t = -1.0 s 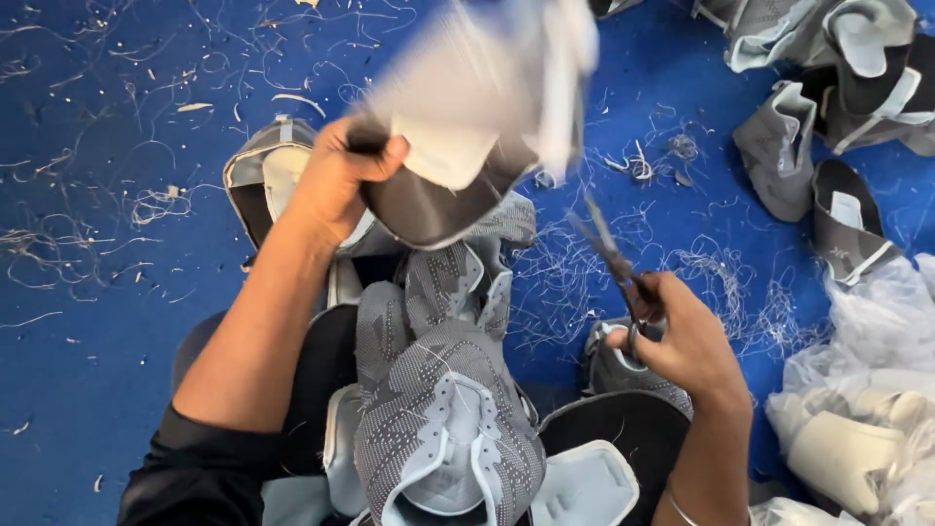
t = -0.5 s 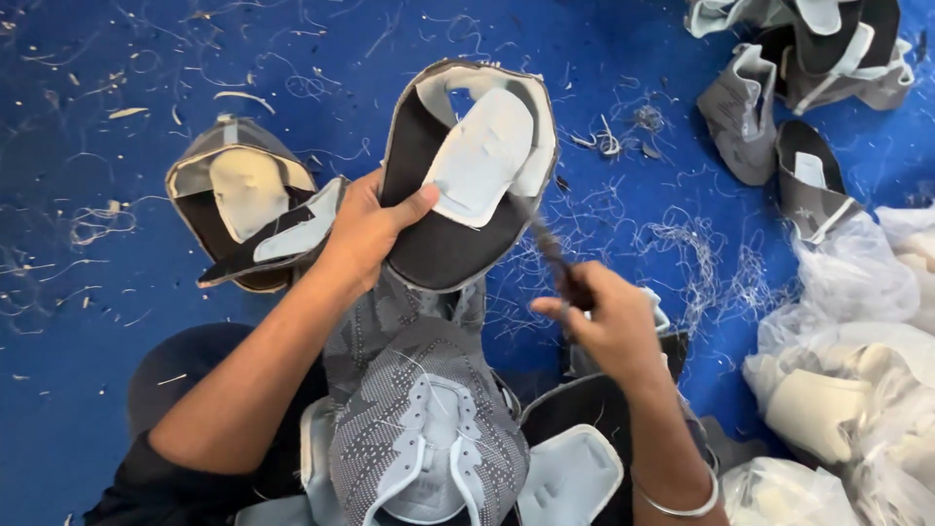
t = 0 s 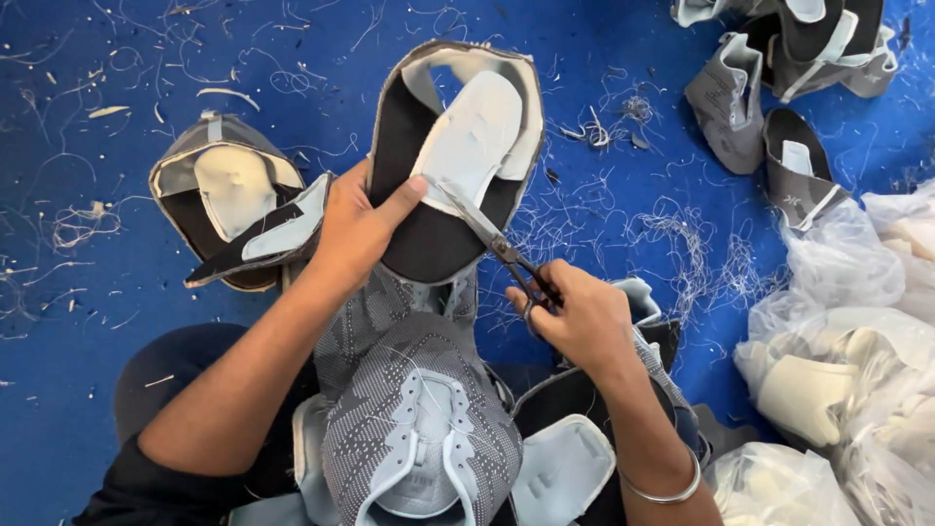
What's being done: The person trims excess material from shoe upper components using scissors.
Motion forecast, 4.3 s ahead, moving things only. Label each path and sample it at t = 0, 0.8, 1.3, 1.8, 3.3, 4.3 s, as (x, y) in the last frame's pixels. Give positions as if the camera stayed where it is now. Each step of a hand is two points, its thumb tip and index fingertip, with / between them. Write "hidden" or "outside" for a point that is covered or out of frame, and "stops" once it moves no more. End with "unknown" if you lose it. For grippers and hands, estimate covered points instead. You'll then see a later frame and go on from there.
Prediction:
grey shoe upper with black lining and white tongue: (454, 161) (444, 167) (447, 177) (429, 148) (497, 193) (469, 256)
metal scissors with dark handles: (503, 248) (497, 250) (497, 252) (502, 252) (611, 212) (562, 216)
left hand: (421, 181)/(423, 165) (416, 177)/(418, 166) (419, 183)/(419, 173) (400, 165)/(402, 150) (451, 239)/(443, 166) (439, 201)/(435, 189)
right hand: (509, 295)/(546, 291) (507, 290)/(544, 288) (507, 289)/(542, 288) (497, 306)/(548, 294) (549, 271)/(564, 246) (528, 264)/(528, 259)

